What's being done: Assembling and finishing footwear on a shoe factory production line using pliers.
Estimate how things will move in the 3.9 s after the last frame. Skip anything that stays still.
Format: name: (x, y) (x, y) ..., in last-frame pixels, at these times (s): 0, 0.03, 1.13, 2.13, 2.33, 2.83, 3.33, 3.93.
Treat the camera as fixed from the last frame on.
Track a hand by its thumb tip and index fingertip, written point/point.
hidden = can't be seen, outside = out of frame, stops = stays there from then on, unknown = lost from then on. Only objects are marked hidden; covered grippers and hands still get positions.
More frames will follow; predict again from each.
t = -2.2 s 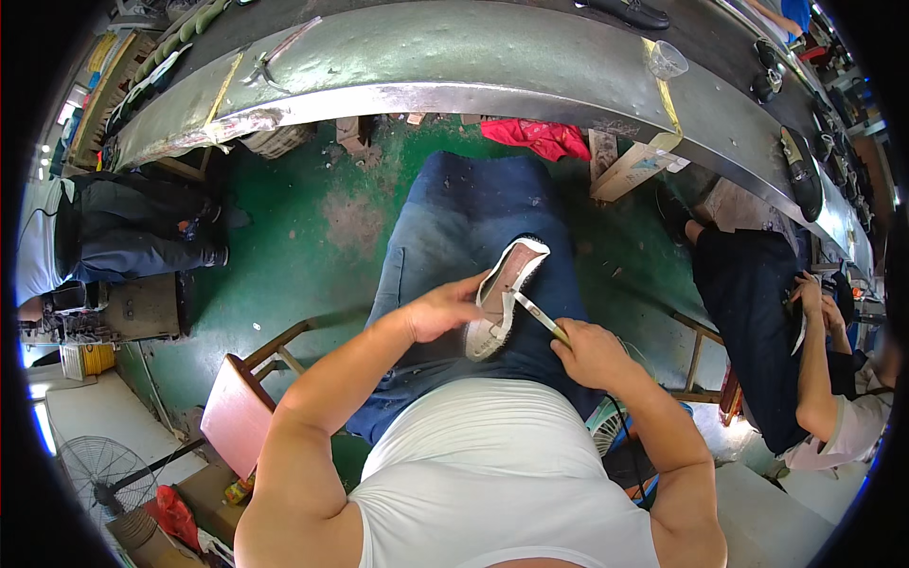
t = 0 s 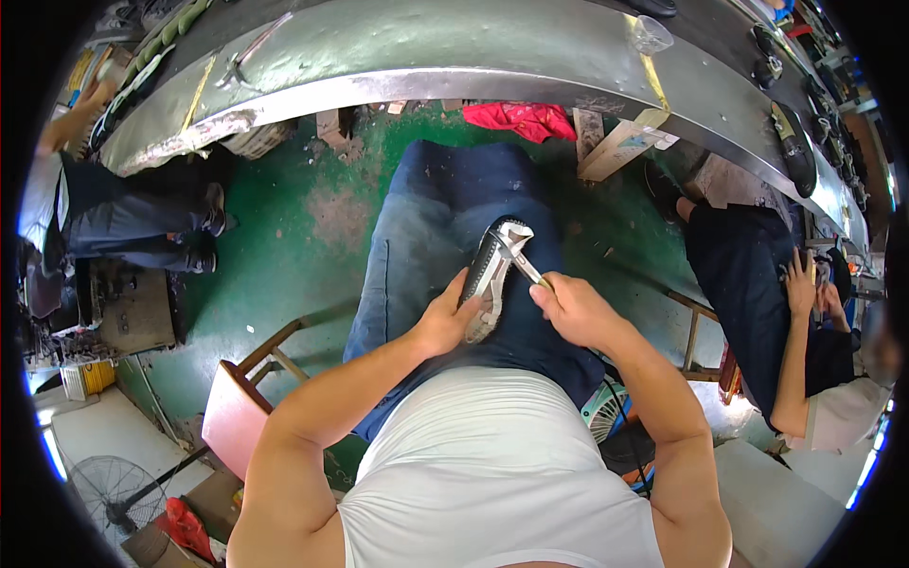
metal lasting pliers: (523, 264) (519, 270) (488, 302) (544, 339) stops
black loafer on a last: (493, 278) (495, 283) (469, 274) (484, 273) (483, 258) (480, 196) (493, 110) outside
left hand: (478, 299)/(468, 263) (479, 299)/(467, 266) (442, 304)/(446, 253) (456, 311)/(447, 217) (455, 301)/(447, 203) (477, 290)/(460, 205) (469, 226)/(489, 204) (420, 268)/(411, 244)
right hand: (534, 295)/(547, 298) (530, 299)/(541, 302) (489, 317)/(497, 304) (511, 233)/(497, 222) (507, 232)/(503, 204) (509, 225)/(530, 173) (533, 131)/(534, 96) (581, 4)/outside

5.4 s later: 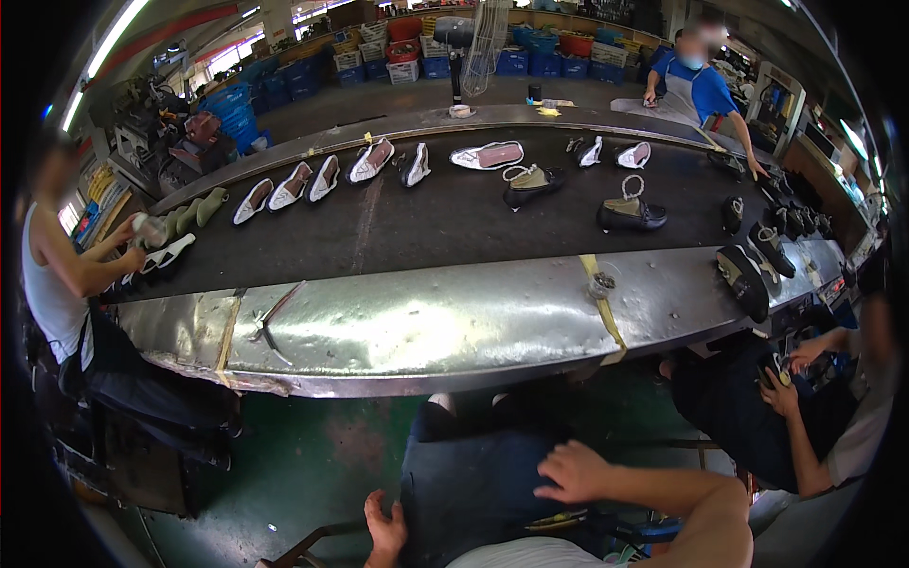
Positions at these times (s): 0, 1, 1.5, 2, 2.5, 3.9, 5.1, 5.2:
metal lasting pliers: (554, 521) (567, 532) (577, 529) (606, 476) (538, 403) (517, 381) (523, 480) (513, 485)
black loafer on a last: (372, 159) (372, 159) (372, 159) (372, 159) (372, 159) (379, 180) (395, 419) (418, 478)
black loafer on a last: (324, 177) (324, 177) (324, 177) (324, 177) (324, 177) (348, 180) (307, 302) (307, 302)
left hand: (397, 506)/(384, 494) (389, 553)/(384, 532) (411, 563)/(401, 548) (406, 554)/(394, 534) (389, 491)/(378, 472) (373, 202)/(348, 208) (405, 382)/(390, 336) (424, 446)/(406, 399)
right hand: (539, 491)/(545, 471) (596, 564)/(586, 552) (596, 561)/(592, 551) (597, 520)/(597, 509) (556, 420)/(560, 395) (534, 369)/(536, 340) (520, 514)/(520, 502) (516, 519)/(514, 511)

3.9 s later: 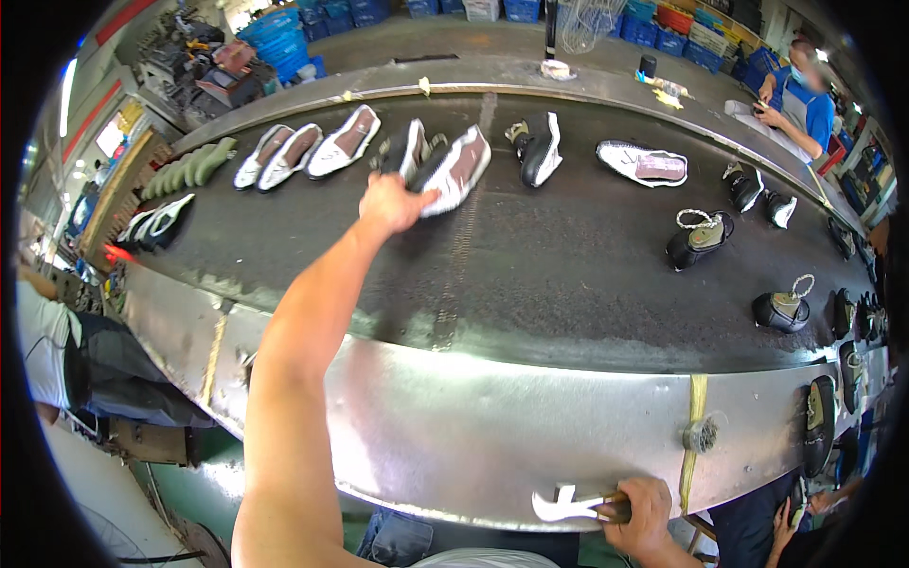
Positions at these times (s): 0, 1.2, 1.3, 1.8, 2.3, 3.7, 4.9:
metal lasting pliers: (579, 507) outside outside outside outside outside outside
black loafer on a last: (453, 170) outside outside outside outside outside outside
black loafer on a last: (403, 153) (321, 357) stops
left hand: (438, 195)/(401, 192) (450, 542)/(438, 479) outside/(444, 531) outside/(459, 542) outside/(455, 537) outside outside/(482, 567)
right hand: (604, 507)/(622, 485) outside outside outside outside outside outside

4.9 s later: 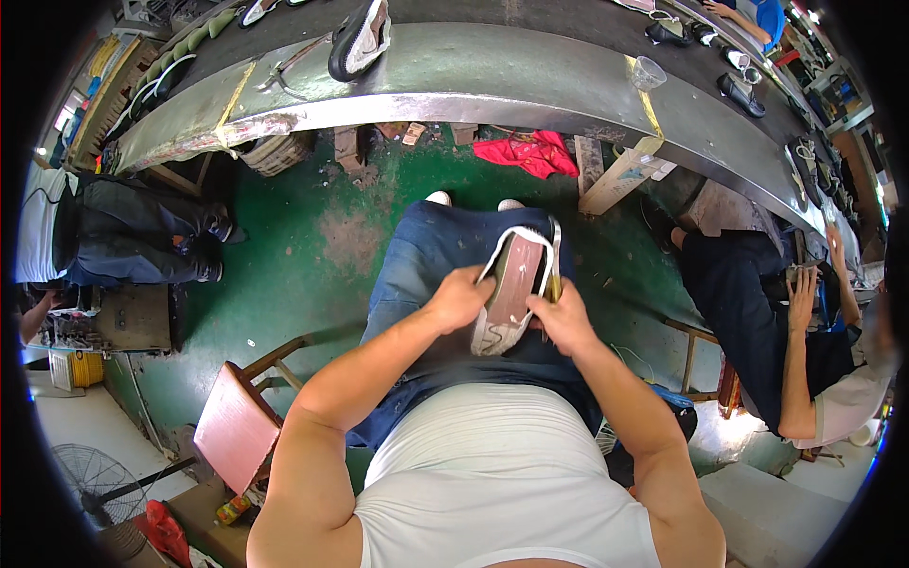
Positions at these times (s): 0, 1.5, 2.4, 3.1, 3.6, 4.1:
metal lasting pliers: (554, 264) (530, 326) (542, 278) (561, 305) (580, 305) (537, 304)
left hand: (493, 279)/(498, 274) (480, 289)/(480, 281) (507, 319)/(517, 282) (486, 339)/(495, 277) (529, 255)/(516, 227) (501, 295)/(500, 284)
right hand: (526, 295)/(537, 283) (560, 348)/(554, 325) (550, 300)/(562, 302) (564, 331)/(564, 337) (578, 342)/(575, 331) (557, 332)/(555, 319)

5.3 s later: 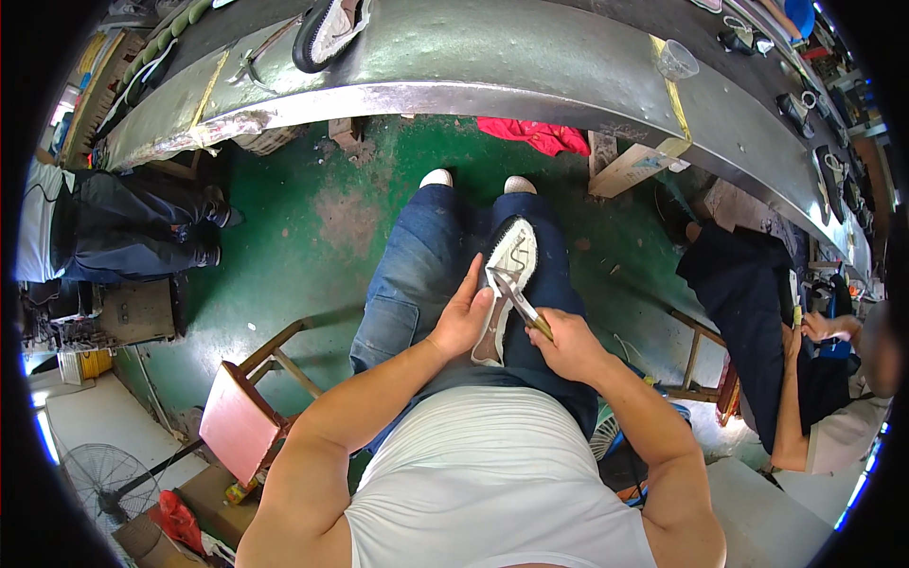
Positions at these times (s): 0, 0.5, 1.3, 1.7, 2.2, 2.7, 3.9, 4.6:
metal lasting pliers: (520, 302) (531, 300) (544, 293) (524, 256) (520, 283) (524, 297) (562, 278) (565, 281)
black loafer on a last: (504, 288) (507, 288) (512, 283) (513, 289) (515, 292) (510, 292) outside outside
left hand: (488, 292)/(476, 257) (494, 298)/(479, 258) (500, 296)/(507, 258) (499, 300)/(508, 267) (504, 303)/(478, 263) (496, 343)/(478, 277) outside outside
right hand: (531, 338)/(531, 329) (544, 338)/(541, 329) (550, 316)/(549, 331) (541, 271)/(552, 294) (539, 303)/(548, 304) (539, 329)/(548, 323) (574, 285)/(551, 305) (579, 285)/(554, 307)

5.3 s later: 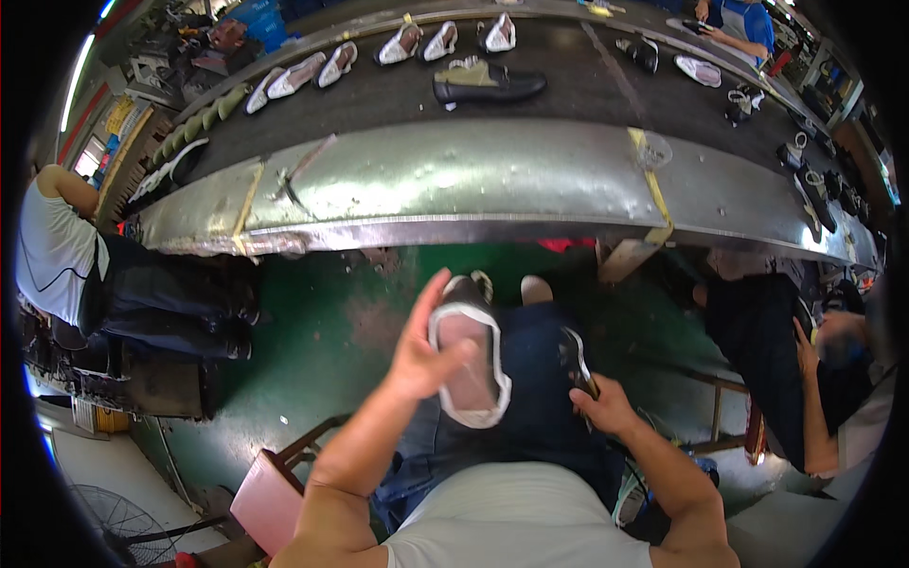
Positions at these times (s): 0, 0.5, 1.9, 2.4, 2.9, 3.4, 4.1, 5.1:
metal lasting pliers: (579, 369) (488, 360) (533, 388) (548, 365) (567, 388) (556, 413) (530, 416) (555, 363)
black loafer on a last: (469, 352) (505, 389) (503, 378) (514, 380) (524, 375) (540, 373) stops
left hand: (471, 344)/(442, 274) (494, 379)/(493, 342) (493, 364)/(493, 334) (508, 365)/(507, 334) (503, 390)/(511, 357) (522, 429)/(517, 376) (489, 371)/(507, 370) (526, 415)/(520, 369)
right hand: (570, 394)/(575, 388) (521, 379)/(512, 351) (535, 407)/(543, 396) (550, 399)/(553, 398) (566, 418)/(572, 404) (580, 429)/(575, 398) (543, 441)/(552, 433) (563, 388)/(575, 385)

